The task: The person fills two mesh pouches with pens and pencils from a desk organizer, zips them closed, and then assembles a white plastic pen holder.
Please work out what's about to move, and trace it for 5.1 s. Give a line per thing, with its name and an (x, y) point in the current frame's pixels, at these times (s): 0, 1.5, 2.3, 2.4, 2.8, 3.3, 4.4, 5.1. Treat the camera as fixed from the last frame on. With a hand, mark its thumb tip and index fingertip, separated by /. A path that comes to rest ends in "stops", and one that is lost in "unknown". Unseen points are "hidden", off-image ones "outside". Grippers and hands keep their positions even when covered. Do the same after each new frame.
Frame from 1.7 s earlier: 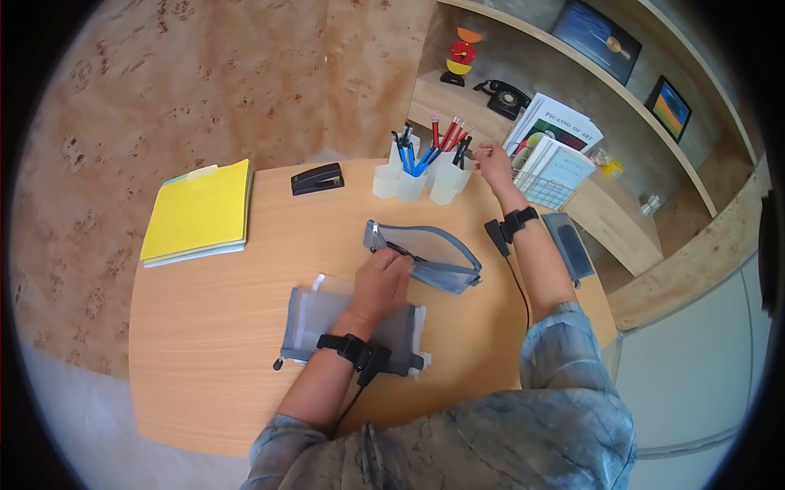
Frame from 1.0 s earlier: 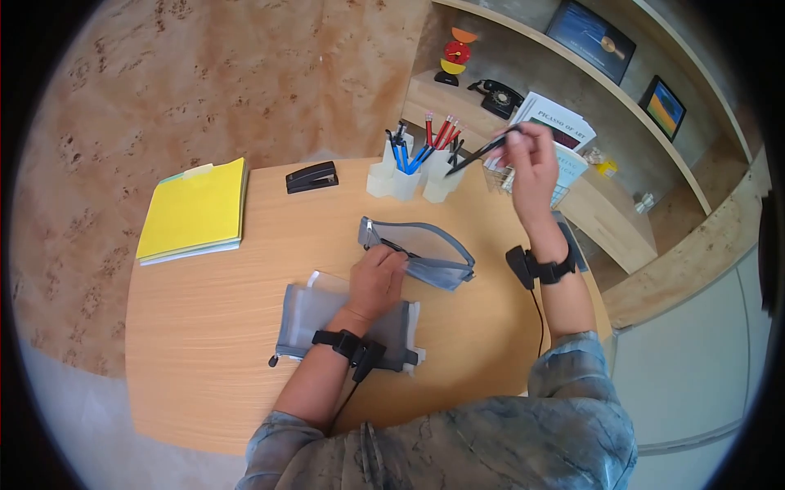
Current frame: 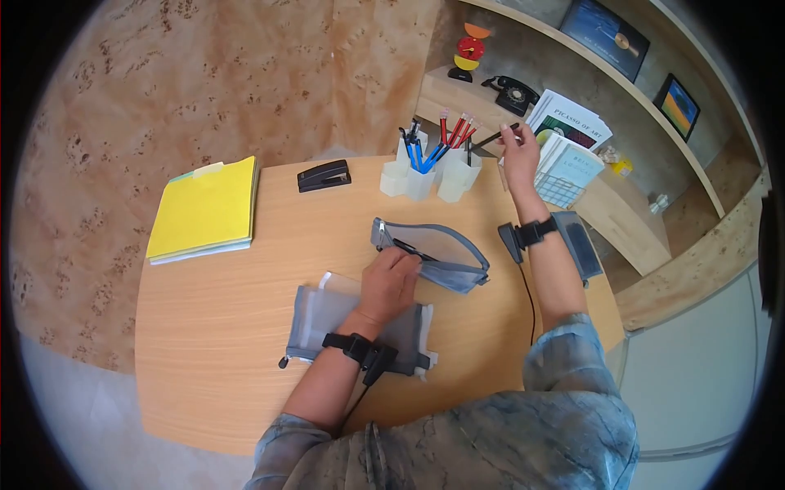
narrow gray mesh pouch: (432, 255) (433, 257) (426, 261) (423, 265) (445, 268) (479, 253) (439, 271) (453, 211)
black pen: (469, 151) (460, 214) hidden hidden hidden hidden hidden hidden
left hand: (414, 268)/(418, 261) (415, 267)/(416, 261) (358, 232)/(356, 214) (371, 236)/(374, 221) (407, 244)/(410, 232) (420, 252)/(420, 242) (376, 229)/(378, 218) (416, 247)/(421, 234)
right hand: (500, 128)/(501, 136) (471, 204)/(472, 198) (457, 276)/(448, 267) (461, 274)/(454, 267) (450, 267)/(454, 245) (454, 258)/(452, 249) (471, 286)/(466, 249) (496, 238)/(496, 230)

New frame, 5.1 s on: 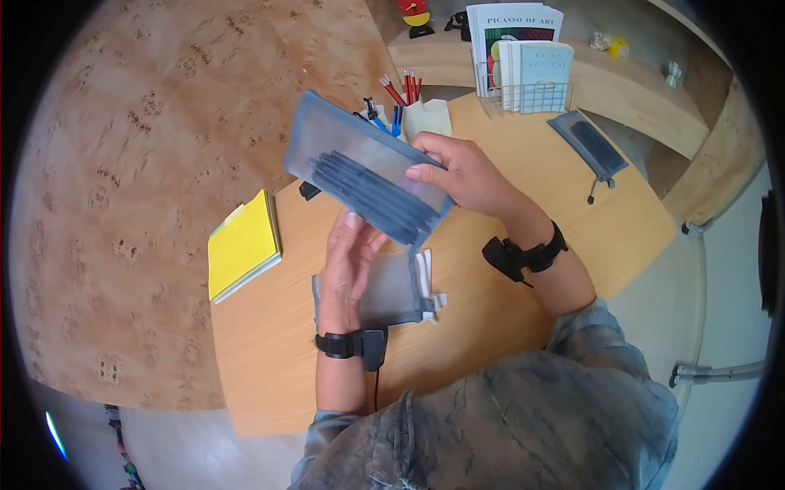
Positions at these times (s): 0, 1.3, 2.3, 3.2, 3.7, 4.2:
narrow gray mesh pouch: (365, 169) (364, 202) (388, 171) (347, 187) (361, 183) (358, 196)
left hand: (348, 212)/(365, 198) (354, 208)/(364, 195) (351, 183)/(364, 176) (303, 187)/(336, 168) (324, 183)/(347, 164) (337, 165)/(344, 157)
right hand: (411, 174)/(413, 167) (400, 186)/(402, 136) (380, 202)/(381, 140) (390, 203)/(414, 109) (394, 227)/(381, 151) (383, 242)/(381, 206)

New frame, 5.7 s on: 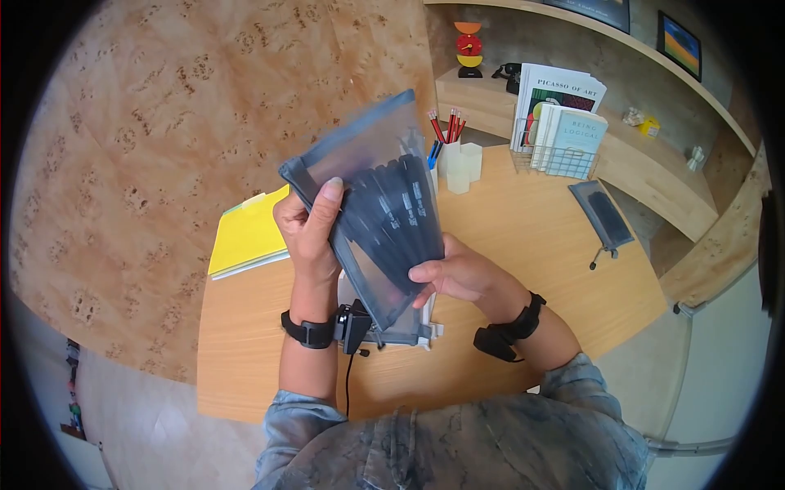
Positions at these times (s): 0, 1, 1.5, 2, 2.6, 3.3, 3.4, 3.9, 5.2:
narrow gray mesh pouch: (374, 208) (377, 224) (377, 210) (384, 191) (422, 209) (419, 207) (419, 213) (478, 219) (585, 211)
left hand: (333, 184)/(343, 174) (358, 197)/(374, 164) (357, 189)/(372, 164) (346, 173)/(366, 164) (396, 197)/(385, 205) (399, 222)/(396, 218) (400, 235)/(397, 229) (408, 252)/(411, 252) (386, 267)/(389, 268)
right hand: (413, 270)/(392, 244) (411, 276)/(389, 251) (412, 274)/(393, 242) (405, 267)/(396, 230) (405, 256)/(400, 215) (413, 249)/(409, 219) (412, 250)/(409, 223) (483, 255)/(485, 225) (592, 232)/(587, 216)

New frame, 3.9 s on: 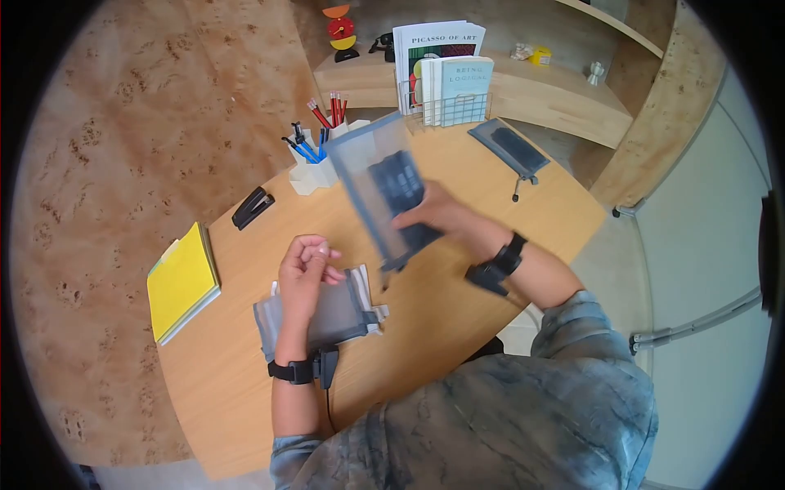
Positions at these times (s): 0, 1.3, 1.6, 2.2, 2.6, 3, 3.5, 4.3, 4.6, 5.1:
narrow gray mesh pouch: (383, 190) (491, 149) (495, 143) (500, 145) (498, 154) (501, 146) stops
wide gray mesh pouch: (321, 317) (321, 317) (321, 317) (321, 317) (321, 317) (321, 317) (317, 312) (322, 189) (303, 195) (316, 229)
left hand: (322, 245)/(325, 245) (310, 268)/(314, 269) (310, 269)/(314, 269) (310, 269)/(314, 269) (310, 271)/(314, 270) (303, 271)/(306, 269) (251, 273)/(256, 268) (295, 233)/(307, 225) (267, 219)/(274, 210) (300, 217)/(302, 223)
right hand: (397, 223)/(390, 193) (504, 166)/(495, 153) (509, 158)/(501, 145) (518, 156)/(511, 131) (476, 145)/(470, 121) (338, 238)/(338, 225) (333, 272)/(326, 266) (351, 161)/(342, 153) (358, 179)/(349, 174) (314, 238)/(317, 222)

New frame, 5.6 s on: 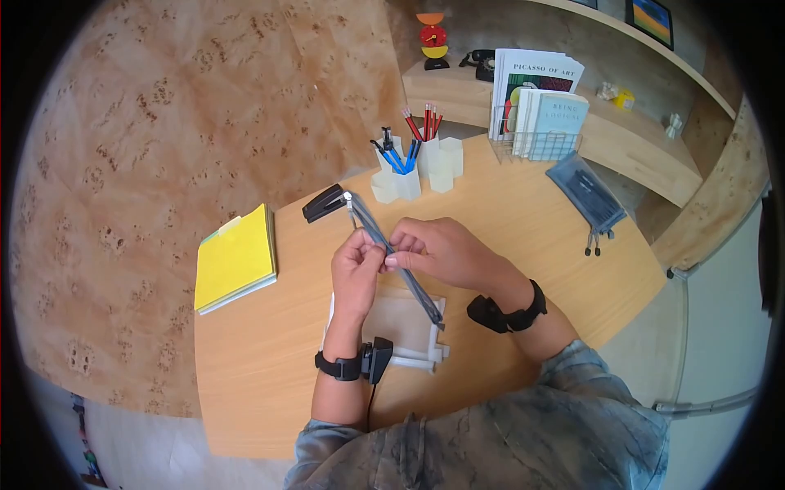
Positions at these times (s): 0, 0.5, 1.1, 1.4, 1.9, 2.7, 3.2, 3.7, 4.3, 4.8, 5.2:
wide gray mesh pouch: (395, 261) (407, 250) (410, 284) (416, 292) (423, 282) (422, 277) (420, 270) stops
blue pen: (413, 157) (413, 157) (413, 157) (413, 157) (413, 157) (413, 157) (414, 155) (420, 148) (403, 261) hidden hidden
blue pen: (410, 154) (410, 154) (410, 154) (410, 154) (410, 154) (410, 154) (410, 154) (410, 154) (410, 154) (408, 156) (401, 126)
left hand: (380, 243)/(384, 249) (365, 253)/(363, 249) (365, 262)/(357, 260) (358, 259)/(349, 271) (370, 247)/(353, 222) (372, 264)/(384, 245) (363, 263)/(376, 241) stops
right hand: (400, 259)/(405, 249) (431, 225)/(428, 220) (430, 244)/(423, 240) (421, 258)/(414, 253) (424, 253)/(424, 246) (416, 251)/(415, 242) (422, 154)/(426, 159) (420, 135)/(428, 138) (389, 228)/(394, 231) (406, 147)/(414, 159) (400, 120)/(407, 123)

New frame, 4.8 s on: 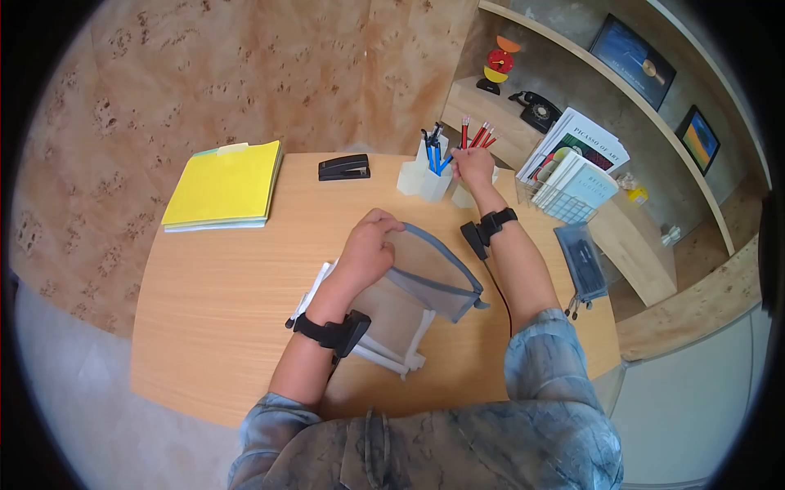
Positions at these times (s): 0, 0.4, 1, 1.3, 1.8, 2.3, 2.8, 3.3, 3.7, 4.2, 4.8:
wide gray mesh pouch: (429, 272) (430, 272) (429, 273) (428, 273) (430, 273) (429, 273) (428, 271) (429, 271) (431, 269) (428, 247) (429, 262)
blue pen: (448, 160) (464, 132) hidden hidden hidden hidden hidden hidden hidden hidden hidden
blue pen: (438, 156) (438, 156) (438, 156) (436, 156) (426, 194) hidden hidden hidden hidden hidden hidden
blue pen: (429, 153) (429, 153) (429, 153) (429, 153) (429, 153) (429, 153) (437, 139) hidden hidden hidden hidden
left hand: (380, 245)/(403, 229) (380, 246)/(401, 230) (381, 247)/(401, 230) (383, 247)/(402, 232) (381, 246)/(401, 229) (382, 247)/(401, 232) (379, 244)/(400, 229) (380, 242)/(397, 227) (393, 229)/(395, 223) (378, 230)/(378, 220) (374, 222)/(375, 210)
right hand: (454, 152)/(456, 166) (474, 128)/(476, 133) (437, 168)/(439, 172) (436, 150)/(444, 147) (436, 166)/(438, 165) (432, 158)/(441, 161) (437, 138)/(443, 139) (441, 246)/(444, 234) (457, 280)/(447, 240) (477, 254)/(469, 246) (466, 271)/(460, 261)

